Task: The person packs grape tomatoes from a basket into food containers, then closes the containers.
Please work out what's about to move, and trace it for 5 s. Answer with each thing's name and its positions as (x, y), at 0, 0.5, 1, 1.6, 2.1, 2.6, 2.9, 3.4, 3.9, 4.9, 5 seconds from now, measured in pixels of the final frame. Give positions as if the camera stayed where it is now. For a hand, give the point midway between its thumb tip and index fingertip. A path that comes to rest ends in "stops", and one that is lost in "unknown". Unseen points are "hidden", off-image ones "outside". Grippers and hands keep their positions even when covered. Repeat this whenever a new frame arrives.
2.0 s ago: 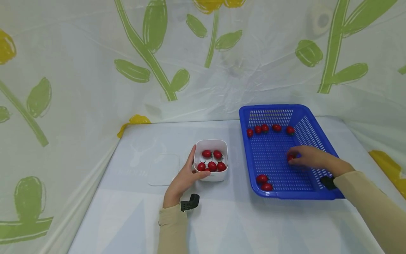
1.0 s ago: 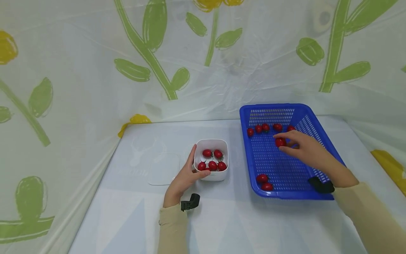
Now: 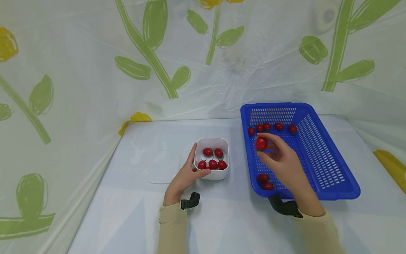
red grape tomato: (261, 144) (243, 145) (231, 147) (221, 154) (220, 156) (214, 157) stops
right hand: (257, 144) (240, 143) (229, 146) (219, 154) (218, 155) (218, 157) (217, 157) (215, 164) (226, 167) (262, 169) (262, 170)

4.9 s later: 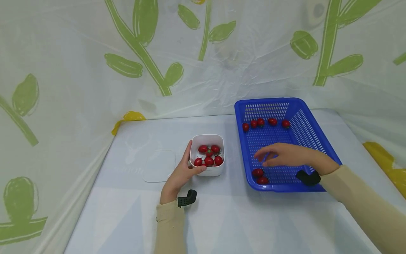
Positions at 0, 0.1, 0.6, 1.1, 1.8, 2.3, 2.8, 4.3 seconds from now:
red grape tomato: (258, 173) (258, 173) (258, 173) (259, 170) (264, 150) (265, 141) (260, 141) (239, 138)
right hand: (257, 164) (258, 165) (256, 173) (257, 172) (261, 154) (261, 144) (257, 141) (237, 140)

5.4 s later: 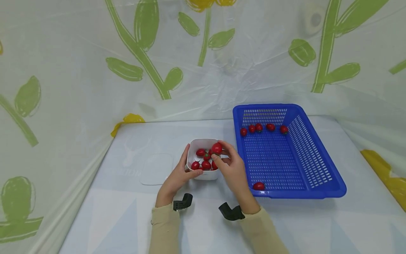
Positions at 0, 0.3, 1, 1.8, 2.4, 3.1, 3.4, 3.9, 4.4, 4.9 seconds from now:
red grape tomato: (217, 149) (213, 151) (200, 153) (196, 155) stops
right hand: (214, 148) (209, 150) (199, 154) (203, 152) (202, 152) (230, 170) (244, 170) (257, 174) (256, 184) (256, 190)

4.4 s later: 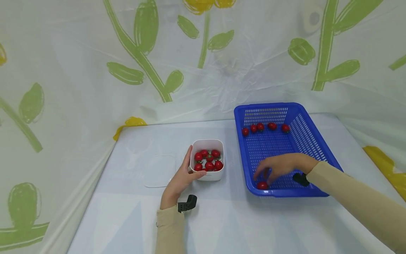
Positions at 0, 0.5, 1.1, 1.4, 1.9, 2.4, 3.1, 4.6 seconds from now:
red grape tomato: (263, 186) (263, 186) (259, 177) (258, 172) (260, 166) (262, 161) (253, 148) (210, 156)
right hand: (260, 183) (260, 190) (258, 181) (255, 176) (258, 171) (258, 164) (249, 151) (206, 157)

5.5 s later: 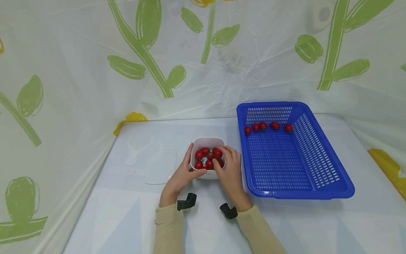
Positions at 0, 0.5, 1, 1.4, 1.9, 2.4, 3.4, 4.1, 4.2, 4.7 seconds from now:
right hand: (214, 154) (212, 156) (202, 166) (210, 170) (235, 154) (263, 139) (283, 128) (284, 135) (285, 135) (287, 137)

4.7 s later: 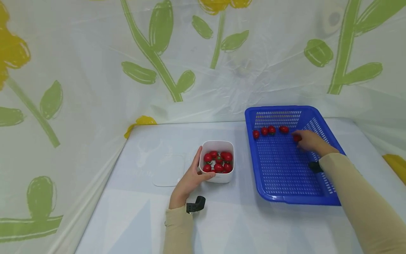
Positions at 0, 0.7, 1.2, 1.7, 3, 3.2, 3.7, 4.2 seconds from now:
red grape tomato: (297, 138) (295, 140) (293, 133) (282, 133) (246, 145) (243, 147) (231, 152) (222, 157)
right hand: (297, 141) (293, 140) (290, 134) (279, 134) (245, 146) (241, 147) (226, 152) (218, 158)

